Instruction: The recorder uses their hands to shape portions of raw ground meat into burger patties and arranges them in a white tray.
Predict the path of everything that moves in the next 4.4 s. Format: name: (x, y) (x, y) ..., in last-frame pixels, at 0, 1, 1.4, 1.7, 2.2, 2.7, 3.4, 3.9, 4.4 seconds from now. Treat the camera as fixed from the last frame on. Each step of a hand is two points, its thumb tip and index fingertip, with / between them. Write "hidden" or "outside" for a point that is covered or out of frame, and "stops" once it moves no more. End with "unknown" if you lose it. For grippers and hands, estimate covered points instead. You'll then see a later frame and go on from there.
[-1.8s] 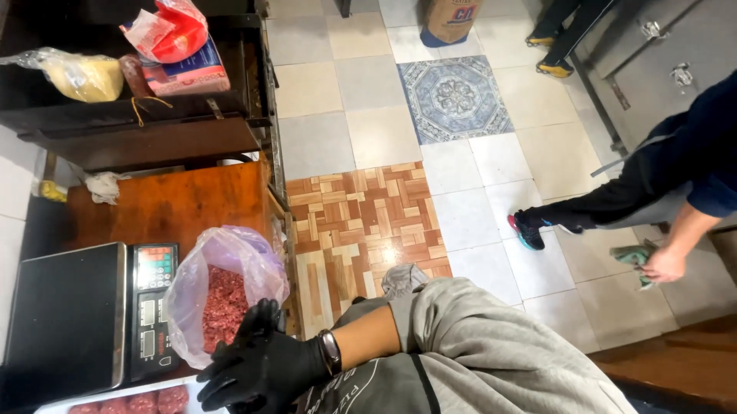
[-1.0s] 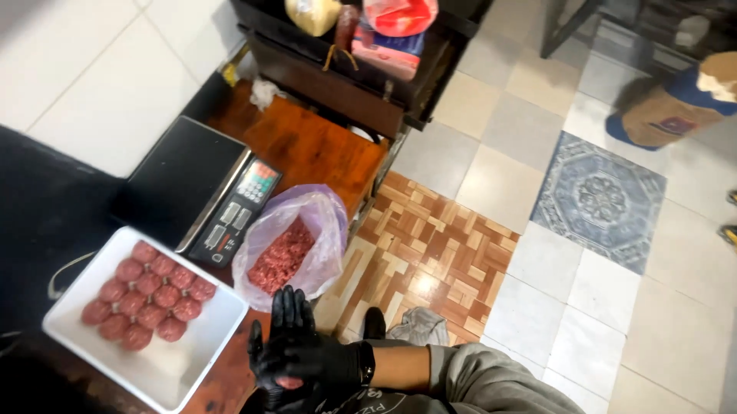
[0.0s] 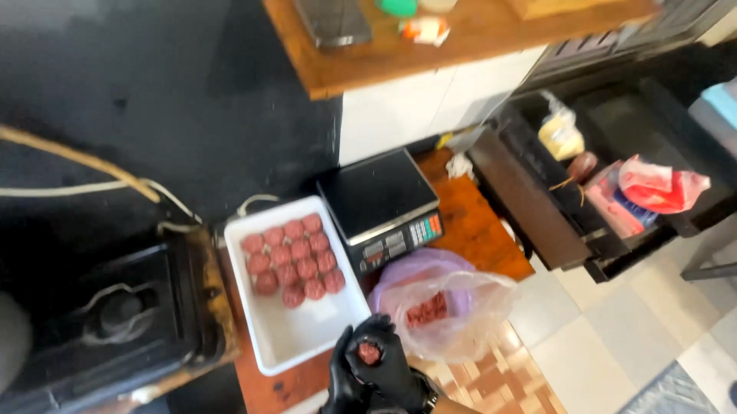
ball of raw ground meat: (368, 352) hidden hidden (356, 365) (340, 347) (334, 344) (326, 341) (333, 345) (340, 349)
left hand: (347, 331)/(378, 318) (345, 339)/(348, 321) (369, 339)/(378, 328) (351, 330)/(371, 317) (329, 328)/(341, 322) (321, 337)/(342, 323) (318, 330)/(331, 327) (312, 335)/(332, 323) (336, 339)/(343, 335)
right hand: (350, 359)/(351, 343) (347, 356)/(339, 320) (352, 343)/(344, 314) (340, 362)/(329, 332) (334, 347)/(326, 327) (308, 380)/(294, 355) (314, 351)/(306, 334) (308, 379)/(293, 358) (322, 364)/(308, 340)

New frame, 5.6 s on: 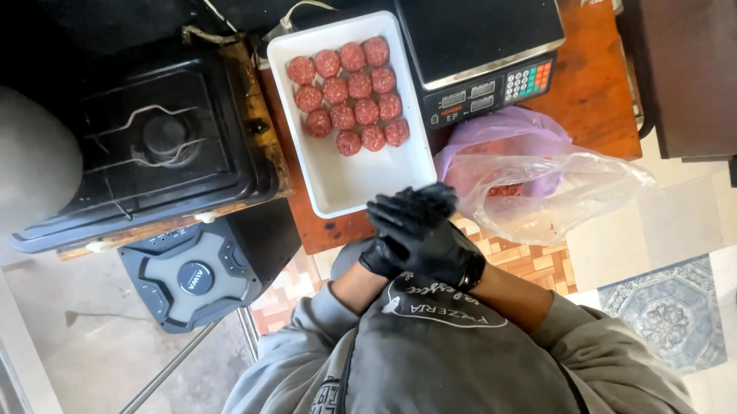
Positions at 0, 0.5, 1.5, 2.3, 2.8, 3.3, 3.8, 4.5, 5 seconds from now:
ball of raw ground meat: hidden (401, 221) (396, 228) (399, 220) (397, 215) (396, 220) (395, 208) (408, 236) (400, 214)
left hand: (384, 187)/(409, 182) (392, 200)/(419, 189) (373, 171)/(418, 161) (376, 166)/(440, 158) (371, 171)/(421, 158) (375, 176)/(414, 163) (382, 182)/(417, 170) (381, 185)/(425, 174) (377, 183)/(416, 168)
right hand: (397, 218)/(389, 195) (386, 232)/(389, 179) (396, 246)/(373, 203) (381, 235)/(386, 189) (395, 209)/(385, 201) (396, 212)/(389, 205) (388, 224)/(390, 193) (392, 233)/(395, 224) (377, 223)/(382, 201)

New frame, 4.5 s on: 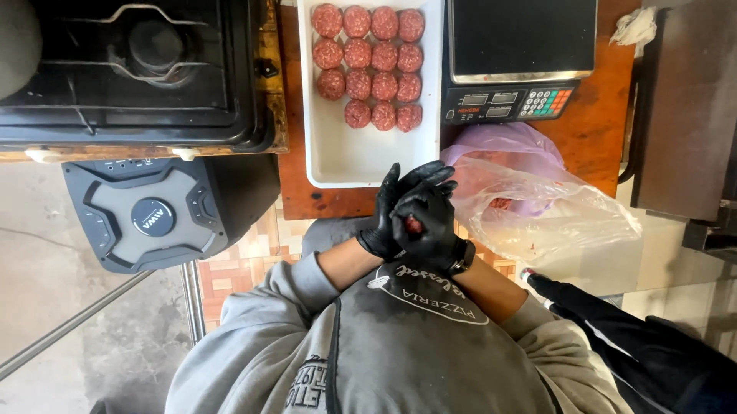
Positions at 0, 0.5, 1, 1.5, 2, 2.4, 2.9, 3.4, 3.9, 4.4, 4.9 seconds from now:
ball of raw ground meat: (413, 225) (410, 201) (397, 215) (402, 220) (411, 210) (404, 215) (405, 211) (403, 216) (402, 212) (401, 209) (399, 206)
left hand: (395, 167)/(443, 166) (391, 164)/(435, 158) (385, 163)/(427, 159) (386, 165)/(429, 160) (395, 166)/(435, 162) (391, 168)/(432, 164) (395, 169)/(435, 168) (384, 183)/(398, 187) (392, 193)/(416, 182) (383, 177)/(404, 172) (390, 176)/(411, 172)
right hand: (398, 220)/(402, 210) (387, 206)/(397, 184) (384, 217)/(382, 193) (382, 220)/(390, 204) (390, 211)/(397, 198) (384, 223)/(395, 202) (380, 217)/(389, 199) (396, 220)/(395, 186) (384, 226)/(386, 179) (394, 200)/(391, 167) (399, 190)/(397, 157)

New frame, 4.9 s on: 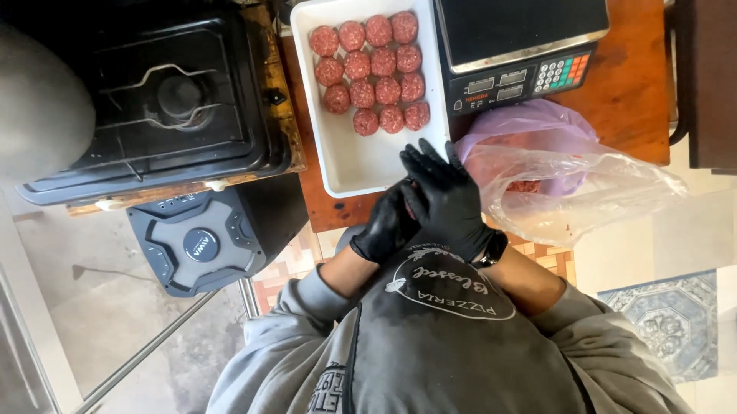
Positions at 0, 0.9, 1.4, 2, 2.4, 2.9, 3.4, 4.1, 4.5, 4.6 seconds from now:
left hand: (402, 179)/(421, 173) (401, 188)/(423, 174) (399, 181)/(421, 176) (390, 177)/(412, 174) (416, 179)/(439, 175) (413, 164)/(444, 161) (390, 161)/(442, 161) (398, 175)/(427, 169) (407, 181)/(424, 176) (413, 178)/(428, 181)
right hand: (405, 193)/(399, 161) (403, 203)/(393, 170) (413, 197)/(405, 168) (396, 211)/(393, 179) (420, 196)/(415, 170) (404, 208)/(393, 172) (392, 217)/(393, 181) (392, 210)/(388, 174) (397, 210)/(395, 182) (395, 212)/(388, 189)

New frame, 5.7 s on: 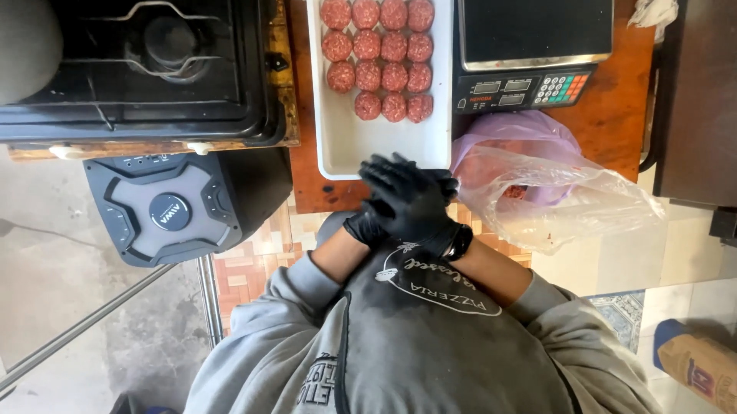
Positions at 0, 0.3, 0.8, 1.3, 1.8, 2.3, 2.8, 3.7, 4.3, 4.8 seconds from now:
ball of raw ground meat: hidden hidden (396, 183) (401, 178) (407, 173) hidden hidden (399, 204) (400, 211) (408, 207)
left hand: (367, 178)/(381, 165) (374, 153)/(399, 145) (395, 158)/(413, 150) (381, 156)/(413, 150) (387, 164)/(410, 159) (379, 159)/(404, 153) (382, 166)/(407, 163) (380, 177)/(409, 182) (401, 181)/(431, 174) (409, 183)/(423, 179)
right hand: (364, 207)/(363, 174) (367, 204)/(364, 168) (388, 183)/(386, 146) (356, 221)/(344, 191) (387, 183)/(383, 147) (384, 210)/(376, 177) (380, 203)/(371, 169) (390, 204)/(381, 178) (380, 210)/(370, 177) (387, 213)/(380, 189)

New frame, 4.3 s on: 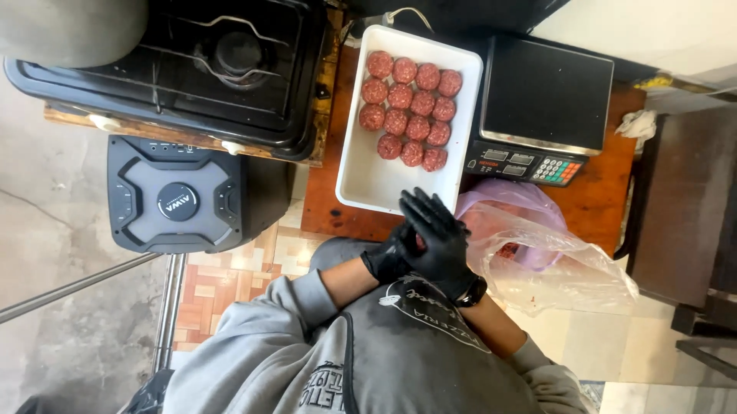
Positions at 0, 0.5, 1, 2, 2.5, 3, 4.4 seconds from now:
ball of raw ground meat: (419, 240) (424, 239) (406, 232) (419, 232) (404, 237) hidden (401, 226)
left hand: (422, 214)/(449, 213) (426, 219)/(439, 218) (414, 200)/(435, 205) (415, 209)/(434, 212) (410, 203)/(434, 198) (408, 193)/(435, 194) (395, 184)/(439, 195)
right hand: (404, 234)/(403, 202) (409, 239)/(408, 215) (405, 239)/(394, 216) (415, 230)/(410, 204) (394, 238)/(395, 208) (389, 245)/(381, 221) (394, 233)/(391, 205)

